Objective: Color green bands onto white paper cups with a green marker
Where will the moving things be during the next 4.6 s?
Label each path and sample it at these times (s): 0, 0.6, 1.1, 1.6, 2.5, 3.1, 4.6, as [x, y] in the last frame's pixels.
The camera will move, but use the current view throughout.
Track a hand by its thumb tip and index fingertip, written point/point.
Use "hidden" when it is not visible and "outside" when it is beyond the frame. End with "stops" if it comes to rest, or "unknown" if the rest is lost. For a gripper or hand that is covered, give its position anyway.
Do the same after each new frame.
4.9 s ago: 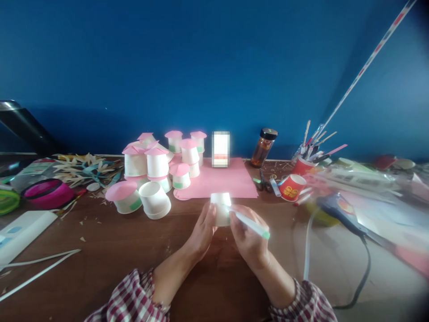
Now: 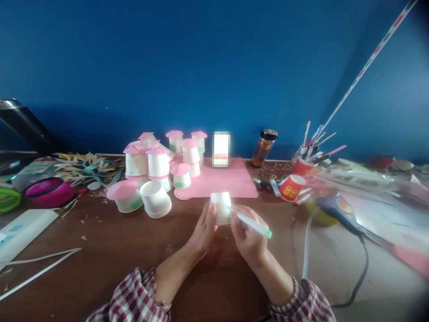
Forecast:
green marker with white barrel: [253, 224] [250, 223] [251, 223] [263, 225] [239, 221] [243, 219] [249, 221]

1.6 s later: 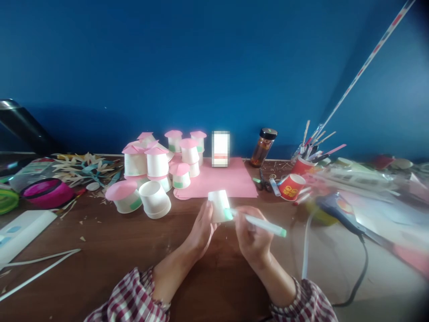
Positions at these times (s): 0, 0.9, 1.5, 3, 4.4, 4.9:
green marker with white barrel: [263, 224] [239, 221] [242, 219] [248, 221] [250, 218] [252, 216]
right hand: [238, 215]/[235, 212] [232, 211]/[229, 202] [235, 210]/[234, 203] [233, 220]/[230, 217] stops

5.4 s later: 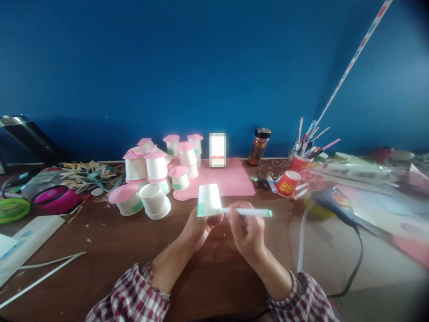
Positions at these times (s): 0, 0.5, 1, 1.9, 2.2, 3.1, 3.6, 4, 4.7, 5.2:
green marker with white barrel: [248, 212] [248, 211] [249, 211] [242, 213] [245, 206] [239, 199] [249, 193] [225, 202] [209, 200] [172, 202]
white paper cup with green patch: [209, 200] [208, 200] [208, 200] [208, 197] [213, 202] [217, 204] [223, 196] [201, 206] [191, 204] [155, 206]
white paper cup: [154, 200] [154, 200] [154, 200] [154, 200] [154, 200] [154, 200] [154, 200] [157, 199] [145, 232] [130, 247]
left hand: [220, 208]/[218, 209] [221, 211]/[217, 208] [223, 212]/[219, 207] [217, 206]/[215, 202] [212, 210]/[214, 199] [218, 213]/[215, 195] [182, 205]/[173, 195] [168, 208]/[146, 197] [156, 243]/[134, 231] [143, 257]/[119, 249]
right hand: [233, 211]/[230, 211] [233, 212]/[231, 213] [234, 210]/[232, 212] [232, 204]/[231, 202] [231, 201]/[236, 191] [222, 202]/[232, 185] [228, 196]/[241, 180] [207, 208]/[218, 189] [193, 207]/[201, 189] [159, 209]/[164, 191]

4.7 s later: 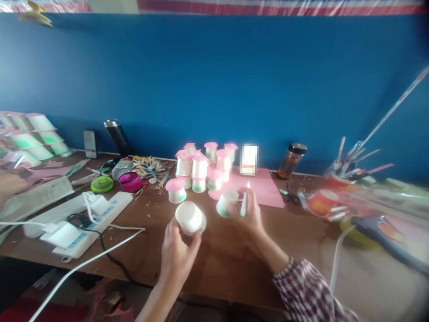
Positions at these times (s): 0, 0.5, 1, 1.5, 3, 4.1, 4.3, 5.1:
green marker with white barrel: [245, 202] [210, 199] [268, 198] [278, 200] hidden [308, 205] [286, 209] [276, 203]
white paper cup with green patch: [228, 203] [197, 200] stops
white paper cup: [190, 218] [180, 227] [234, 211] [257, 191] hidden [284, 192] [261, 195] [254, 203]
white paper cup: hidden hidden hidden hidden [286, 190] [303, 200] stops
left hand: [198, 228]/[182, 215] [189, 237]/[171, 227] [237, 227]/[227, 204] [259, 203]/[250, 191] [286, 203]/[277, 188] [283, 217]/[273, 197] [267, 209]/[260, 194] [258, 210]/[250, 204]
right hand: [230, 206]/[238, 191] [200, 202]/[205, 188] [255, 193]/[260, 186] [262, 199]/[273, 187] unknown

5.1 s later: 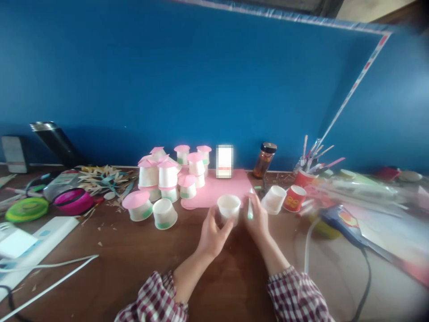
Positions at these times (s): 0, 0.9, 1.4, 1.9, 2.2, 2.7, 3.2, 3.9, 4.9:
green marker with white barrel: [251, 207] [262, 204] [253, 213] [251, 214] [239, 224] [257, 210] [249, 214] stops
white paper cup: [229, 209] [223, 205] [224, 205] [225, 205] [222, 203] [218, 204] [219, 207] [220, 209] [221, 210]
left hand: [233, 218]/[226, 211] [219, 205]/[220, 202] [219, 204]/[222, 203] [223, 209]/[216, 195] [216, 203]/[220, 203] [211, 199]/[216, 198] [211, 199]/[218, 197] [210, 198]/[223, 200] [212, 199]/[223, 202]
right hand: [246, 201]/[243, 197] [252, 201]/[247, 198] [249, 206]/[246, 197] [240, 208]/[241, 203] [227, 217]/[232, 217] [247, 206]/[241, 205] [237, 214]/[234, 213] stops

